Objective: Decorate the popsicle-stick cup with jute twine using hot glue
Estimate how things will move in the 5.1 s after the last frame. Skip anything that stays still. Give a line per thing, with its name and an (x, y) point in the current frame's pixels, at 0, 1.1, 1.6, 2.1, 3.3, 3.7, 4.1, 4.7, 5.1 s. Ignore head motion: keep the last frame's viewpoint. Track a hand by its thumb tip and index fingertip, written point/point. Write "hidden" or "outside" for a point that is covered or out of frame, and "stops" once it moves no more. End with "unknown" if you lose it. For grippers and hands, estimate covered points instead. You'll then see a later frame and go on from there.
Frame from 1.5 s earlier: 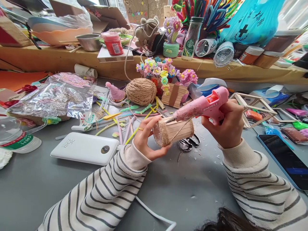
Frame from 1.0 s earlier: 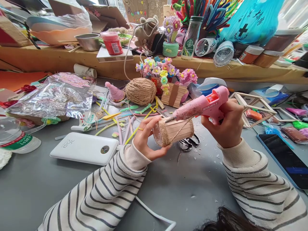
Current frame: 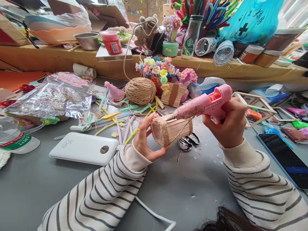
popsicle-stick cup: (172, 129) (170, 128) (169, 128) (168, 127) (150, 110) (178, 131) (182, 140) (194, 175) (196, 175)
pink hot glue gun: (206, 105) (205, 104) (205, 103) (205, 104) (205, 115) (207, 121) stops
jute twine end: (179, 131) hidden hidden hidden (136, 98) (179, 125) (184, 137) (187, 139) (183, 140)
left hand: (167, 146)/(155, 115) (167, 146)/(156, 116) (166, 145)/(156, 118) (166, 144)/(157, 120) (146, 123)/(134, 112) (167, 147)/(158, 120) (172, 158)/(166, 126) (169, 174)/(182, 144) (168, 178)/(183, 142)
right hand: (206, 113)/(221, 120) (205, 113)/(217, 116) (205, 113)/(218, 117) (203, 113)/(214, 109) (203, 118)/(211, 118) (201, 115)/(205, 114) (194, 127)/(193, 128) (191, 126)/(195, 130) (186, 126)/(190, 131)

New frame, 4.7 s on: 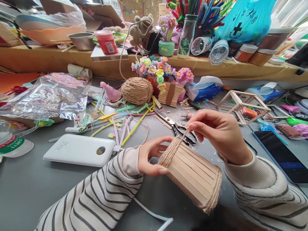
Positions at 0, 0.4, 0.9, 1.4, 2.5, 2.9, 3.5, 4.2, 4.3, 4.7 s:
popsicle-stick cup: (191, 174) (193, 174) (192, 176) (192, 172) (181, 158) (179, 159) (176, 155) (174, 156) stops
jute twine end: (183, 138) (179, 139) (177, 139) (177, 140) (173, 141) (172, 141) (169, 145) (167, 146) stops
left hand: (166, 173)/(179, 143) (165, 177)/(179, 141) (164, 179)/(181, 142) (164, 180)/(177, 138) (164, 184)/(170, 137) (163, 165)/(168, 137) (161, 165)/(165, 134) (163, 161)/(164, 134) (164, 160)/(164, 134) (164, 157)/(164, 135)
right hand: (187, 125)/(190, 129) (182, 125)/(186, 130) (179, 128)/(184, 131) (178, 131)/(182, 135) (174, 133)/(177, 138) (172, 136)/(176, 140) (170, 140)/(174, 144) (168, 142)/(172, 146) stops

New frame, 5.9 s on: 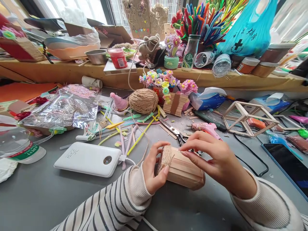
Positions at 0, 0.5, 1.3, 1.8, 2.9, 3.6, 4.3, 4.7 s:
popsicle-stick cup: (182, 168) (180, 165) (153, 141) (173, 154) (173, 159) stops
pink hot glue gun: (207, 129) (207, 129) (208, 130) hidden (197, 132) stops
jute twine end: (171, 159) (171, 170) (166, 163) (163, 159) (168, 165) stops
left hand: (168, 168)/(169, 145) (165, 181)/(164, 147) (134, 138)/(138, 129) (159, 170)/(155, 140) (162, 176)/(158, 144) stops
right hand: (185, 151)/(179, 152) (198, 152)/(194, 153) (206, 133)/(217, 140) unknown

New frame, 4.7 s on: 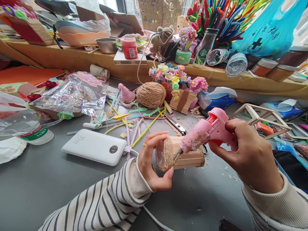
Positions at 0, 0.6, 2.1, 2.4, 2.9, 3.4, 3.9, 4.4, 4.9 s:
pink hot glue gun: (208, 130) (208, 130) (213, 129) (213, 129) (214, 128) (214, 128) (218, 127) (224, 111) (208, 125)
jute twine end: (175, 159) (175, 159) (174, 158) (174, 158) (175, 158) (175, 157) (175, 156) (169, 151) (174, 158)
left hand: (167, 170)/(167, 138) (167, 170)/(167, 137) (167, 169)/(166, 136) (167, 169)/(166, 136) (166, 169)/(166, 136) (167, 168)/(166, 136) (166, 167)/(167, 135) (164, 161)/(162, 133) (168, 169)/(168, 137)
right hand: (212, 138)/(220, 129) (211, 137)/(220, 128) (213, 135)/(227, 127) (213, 134)/(228, 128) (214, 134)/(229, 129) (213, 134)/(226, 131) (214, 133)/(230, 126) (218, 118)/(229, 119) (205, 129)/(215, 125)

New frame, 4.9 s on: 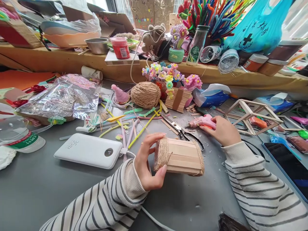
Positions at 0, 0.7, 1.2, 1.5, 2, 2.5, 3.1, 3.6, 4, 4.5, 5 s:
popsicle-stick cup: (179, 157) (181, 166) (180, 166) (180, 164) (179, 163) (174, 150) stops
jute twine end: (169, 158) (177, 167) (176, 167) (175, 166) (174, 165) (166, 149) stops
left hand: (164, 169)/(163, 137) (167, 179)/(172, 144) (168, 180)/(173, 144) (167, 178)/(171, 143) (167, 176)/(171, 142) (162, 159)/(159, 133) (163, 161)/(160, 134) stops
right hand: (201, 126)/(211, 122) (187, 167)/(184, 164) (186, 164)/(183, 166) (185, 162)/(182, 165) (185, 158)/(181, 161) (184, 159)/(174, 153) (183, 158)/(172, 152) stops

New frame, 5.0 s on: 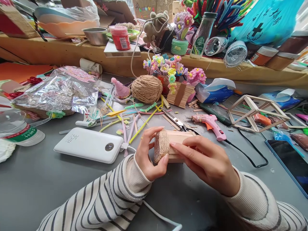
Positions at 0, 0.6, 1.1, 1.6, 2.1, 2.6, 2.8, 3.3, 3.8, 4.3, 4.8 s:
jute twine end: (169, 145) (169, 145) (169, 145) (169, 146) (169, 146) (168, 142) (170, 139) (168, 138) (168, 138) (167, 138) (169, 134)
left hand: (166, 158)/(162, 129) (165, 158)/(162, 129) (165, 158)/(162, 129) (164, 159)/(162, 130) (165, 158)/(163, 129) (167, 155)/(161, 129) (169, 152)/(161, 128) (171, 152)/(160, 129) (171, 152)/(160, 129) (172, 152)/(160, 129) (168, 141)/(162, 131)
right hand: (185, 154)/(173, 147) (185, 154)/(171, 147) (185, 154)/(174, 148) (185, 154)/(174, 148) (185, 154)/(173, 148) (186, 153)/(178, 143) (182, 164)/(180, 149) (176, 171)/(177, 151) (175, 175)/(176, 150) (173, 174)/(172, 143) (166, 168)/(168, 137)

